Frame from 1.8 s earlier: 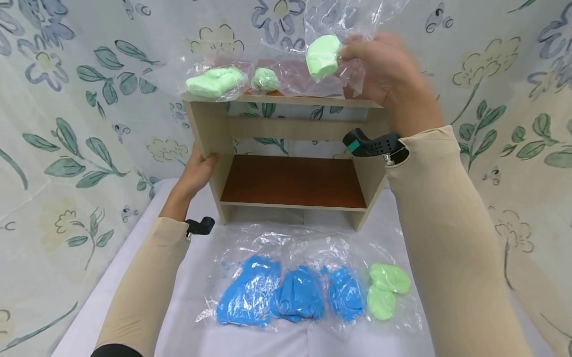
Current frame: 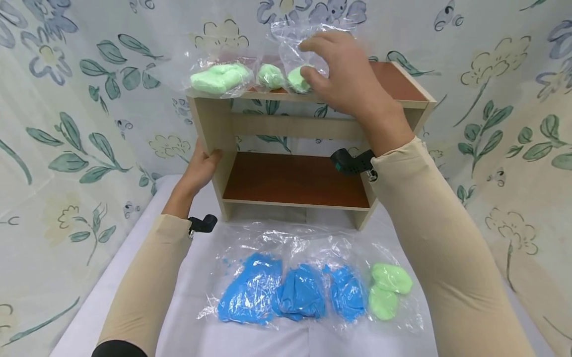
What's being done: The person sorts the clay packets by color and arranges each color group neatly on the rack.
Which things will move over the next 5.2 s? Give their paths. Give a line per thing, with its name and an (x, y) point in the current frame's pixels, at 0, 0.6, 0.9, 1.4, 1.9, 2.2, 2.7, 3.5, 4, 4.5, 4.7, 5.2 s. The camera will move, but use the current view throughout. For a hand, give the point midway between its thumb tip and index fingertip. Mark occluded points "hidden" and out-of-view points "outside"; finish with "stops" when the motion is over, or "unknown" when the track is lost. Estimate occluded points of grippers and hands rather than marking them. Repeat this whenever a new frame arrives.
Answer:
right hand: (311, 55) (307, 75) (303, 73) (305, 73) (337, 82) (361, 119) (367, 169) (385, 224) (383, 256) (382, 266) stops

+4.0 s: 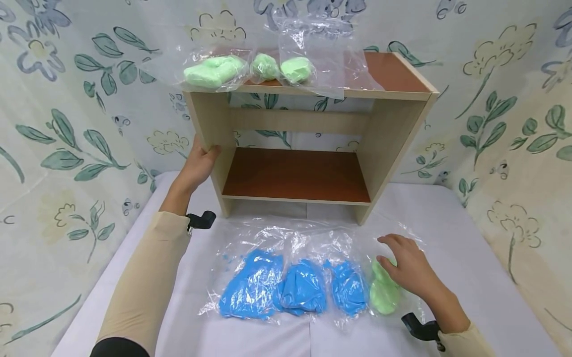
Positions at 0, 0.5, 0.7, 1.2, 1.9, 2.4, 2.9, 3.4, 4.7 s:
oblong green clay packet: (382, 268) (382, 268) (382, 268) (382, 268) (382, 268) (393, 268) (391, 268) (394, 267) (396, 253)
right hand: (384, 251) (383, 261) (382, 262) (384, 262) (417, 268) (416, 266) (414, 266) (409, 265) (417, 255)

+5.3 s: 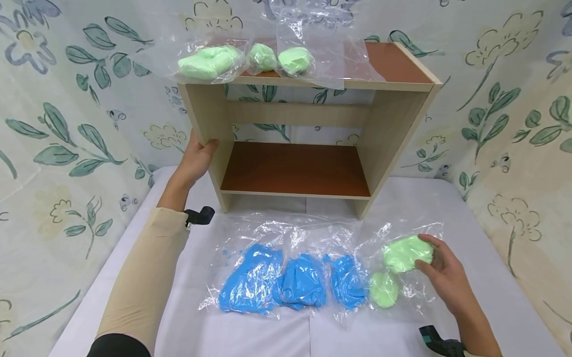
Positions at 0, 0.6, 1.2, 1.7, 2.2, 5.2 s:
oblong green clay packet: (408, 254) (415, 248) (433, 234) (460, 219) (480, 209) hidden
right hand: (424, 246) (431, 241) (451, 228) (483, 215) (505, 204) unknown

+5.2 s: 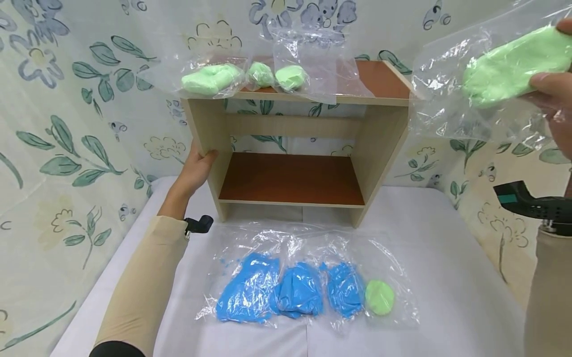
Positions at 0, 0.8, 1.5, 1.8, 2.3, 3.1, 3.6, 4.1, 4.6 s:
oblong green clay packet: hidden (402, 42) (363, 61) (357, 67) (349, 68) (344, 73) stops

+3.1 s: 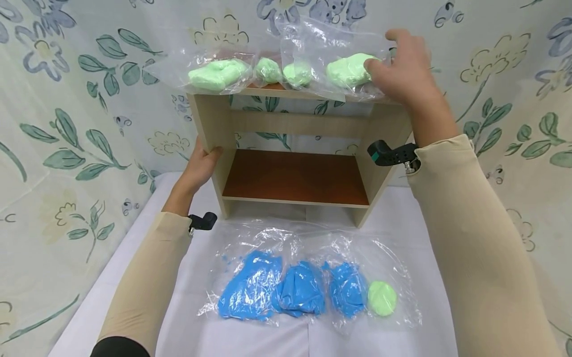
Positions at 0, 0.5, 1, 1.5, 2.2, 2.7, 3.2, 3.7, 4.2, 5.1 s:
right hand: (383, 46) (359, 71) (360, 68) (393, 47) (395, 137) (355, 200) (350, 241) (356, 259) (363, 261) (406, 278)

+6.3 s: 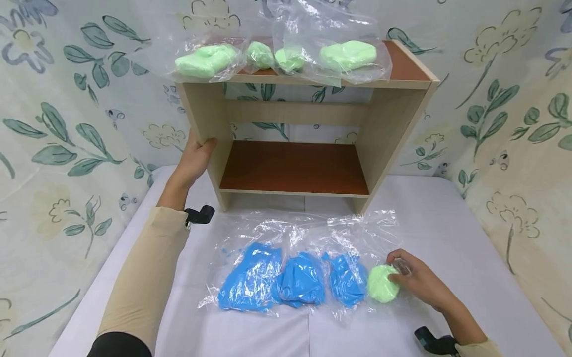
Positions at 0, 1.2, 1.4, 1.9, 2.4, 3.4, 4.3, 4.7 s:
round green clay packet: (383, 284) (378, 283) (378, 283) (377, 282) (376, 278) (374, 273) (382, 265) (395, 257)
right hand: (392, 272) (387, 276) (387, 275) (385, 281) (385, 276) (384, 271) (392, 262) (405, 254)

